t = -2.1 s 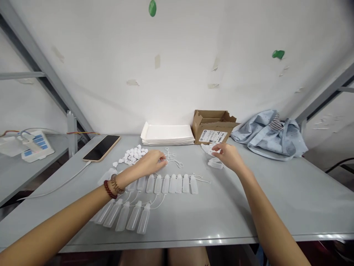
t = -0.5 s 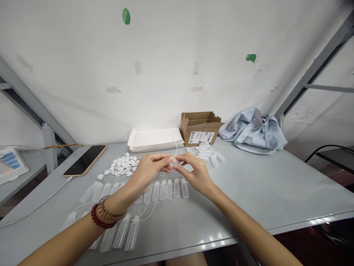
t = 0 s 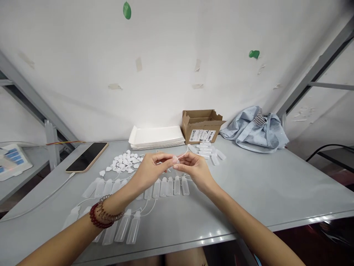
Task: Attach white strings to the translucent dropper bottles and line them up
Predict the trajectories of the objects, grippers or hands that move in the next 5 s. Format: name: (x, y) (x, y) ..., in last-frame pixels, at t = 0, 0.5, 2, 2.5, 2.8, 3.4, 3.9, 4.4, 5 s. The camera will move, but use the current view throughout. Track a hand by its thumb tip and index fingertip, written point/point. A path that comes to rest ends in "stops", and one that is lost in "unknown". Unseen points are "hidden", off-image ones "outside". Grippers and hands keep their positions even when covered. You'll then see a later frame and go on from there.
translucent dropper bottle: (177, 161) (173, 161) (141, 229) (144, 228) stops
translucent dropper bottle: hidden hidden hidden hidden (205, 151) (190, 149) (172, 160) (171, 163) (169, 172)
white string: (183, 154) (178, 158) (151, 208) (154, 207) stops
white string: hidden hidden hidden hidden (156, 159) (171, 155) (170, 148) (172, 150) (177, 156)
left hand: (177, 159)/(180, 160) (174, 170)/(175, 154) (137, 243)/(147, 220) (136, 229)/(145, 206) (151, 165)/(155, 164) (163, 156)/(164, 159) (166, 155)/(167, 157) (170, 163)/(172, 161) (168, 177)/(173, 164)
right hand: (173, 167)/(178, 160) (174, 164)/(173, 160) (161, 197)/(163, 199) (187, 153)/(188, 159) (202, 150)/(200, 150) (190, 151)/(186, 147) (169, 163)/(170, 155) (168, 169)/(171, 158) (167, 172)/(165, 166)

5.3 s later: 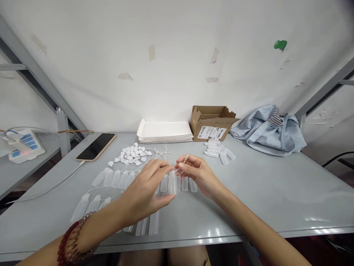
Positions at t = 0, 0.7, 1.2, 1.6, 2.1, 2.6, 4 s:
translucent dropper bottle: (173, 183) (165, 218) stops
translucent dropper bottle: hidden hidden hidden hidden (213, 149) (217, 153) (190, 155)
white string: (184, 160) (171, 206) (173, 206) (177, 201) stops
white string: hidden hidden hidden hidden (154, 154) (153, 150) (183, 140)
left hand: (170, 190)/(178, 169) (162, 229)/(166, 213) (161, 230)/(166, 208) (160, 236)/(167, 207) (151, 153)/(153, 154) (151, 150)/(151, 153) (187, 148)/(187, 150)
right hand: (179, 166)/(177, 164) (174, 212)/(172, 211) (180, 209)/(183, 214) (194, 198)/(192, 197) (212, 147)/(210, 147) (211, 154)/(211, 150) (192, 161)/(191, 157)

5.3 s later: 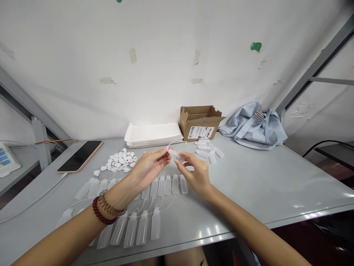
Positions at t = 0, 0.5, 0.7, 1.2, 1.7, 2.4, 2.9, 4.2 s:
translucent dropper bottle: (176, 156) (176, 156) (174, 157) (175, 160) (172, 170) (169, 224) (167, 222) (167, 221)
white string: (174, 143) (172, 145) (169, 150) hidden hidden (178, 217) stops
left hand: (168, 148)/(173, 148) (168, 148)/(171, 150) (168, 151)/(171, 151) (172, 167)/(177, 151) (173, 175)/(176, 156) (165, 235)/(176, 210) (167, 234)/(171, 211) (155, 156)/(158, 159)
right hand: (178, 161)/(177, 155) (178, 162)/(177, 156) (176, 164)/(176, 157) (175, 166)/(177, 162) (171, 169)/(179, 170) (176, 163)/(177, 170) (176, 164)/(176, 170) (202, 156)/(198, 152)

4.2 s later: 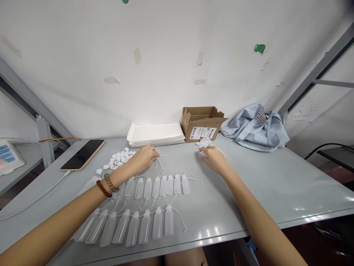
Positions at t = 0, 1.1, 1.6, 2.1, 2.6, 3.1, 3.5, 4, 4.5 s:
translucent dropper bottle: (202, 153) (186, 152) (184, 159) (184, 156) (182, 165) (180, 216) (180, 223) stops
white string: (159, 157) (172, 157) (170, 165) (169, 162) (179, 182) (189, 203) stops
left hand: (157, 156)/(159, 159) (164, 163)/(165, 167) (162, 168)/(164, 172) (154, 166)/(161, 155) (183, 173)/(186, 155) (178, 229)/(182, 209) (179, 247)/(175, 217) (179, 235)/(176, 209) (142, 155)/(144, 155)
right hand: (204, 156)/(200, 152) (188, 157)/(188, 150) (185, 164)/(177, 152) (183, 162)/(179, 150) (186, 164)/(176, 159) (198, 152)/(196, 150) (198, 152)/(195, 150) (202, 148)/(198, 148) (210, 151)/(209, 149)

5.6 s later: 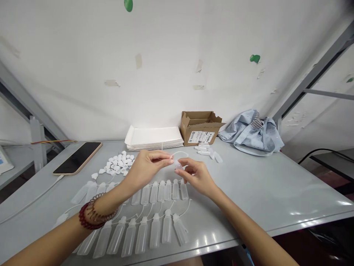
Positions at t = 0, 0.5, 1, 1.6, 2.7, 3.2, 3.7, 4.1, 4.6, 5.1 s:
translucent dropper bottle: (178, 166) (177, 166) (176, 167) (174, 169) (180, 170) (185, 186) (189, 209) (189, 221) stops
white string: (180, 153) (187, 158) (189, 161) (184, 161) hidden (201, 186) (205, 202) (196, 212) stops
left hand: (175, 160)/(176, 160) (178, 164)/(176, 160) (179, 169)/(179, 160) (175, 168)/(177, 165) (182, 177)/(187, 163) (187, 192)/(193, 172) (192, 222)/(189, 206) (191, 231)/(185, 220) (191, 236)/(184, 219) unknown
right hand: (176, 171)/(175, 166) (175, 173)/(175, 167) (177, 172)/(175, 167) (176, 174)/(173, 167) (180, 168)/(178, 163) (186, 173)/(181, 168) (192, 199)/(186, 195) (200, 213)/(198, 216) (199, 212)/(201, 206) (206, 152)/(204, 148)

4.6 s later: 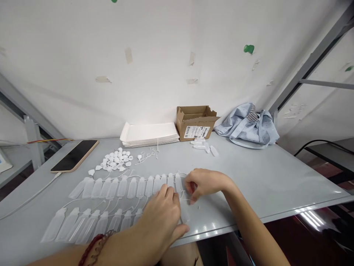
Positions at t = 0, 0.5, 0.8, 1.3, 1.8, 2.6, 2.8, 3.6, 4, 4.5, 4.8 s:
translucent dropper bottle: hidden (203, 146) (199, 145) (197, 146) (176, 156) (172, 157) (174, 156) (174, 165) (190, 181) (188, 182) (186, 181)
white string: hidden hidden (157, 146) (162, 145) (169, 144) (171, 153) (172, 153) (177, 160) (186, 168) (195, 176) (193, 174)
right hand: (192, 202)/(194, 197) (201, 146)/(198, 143) (201, 146)/(196, 141) (203, 150)/(194, 146) (172, 161)/(173, 151) (172, 161)/(173, 154) (173, 160)/(173, 154) (172, 170)/(171, 151) (189, 177)/(188, 172) (194, 175)/(193, 179) (193, 175)/(191, 176)

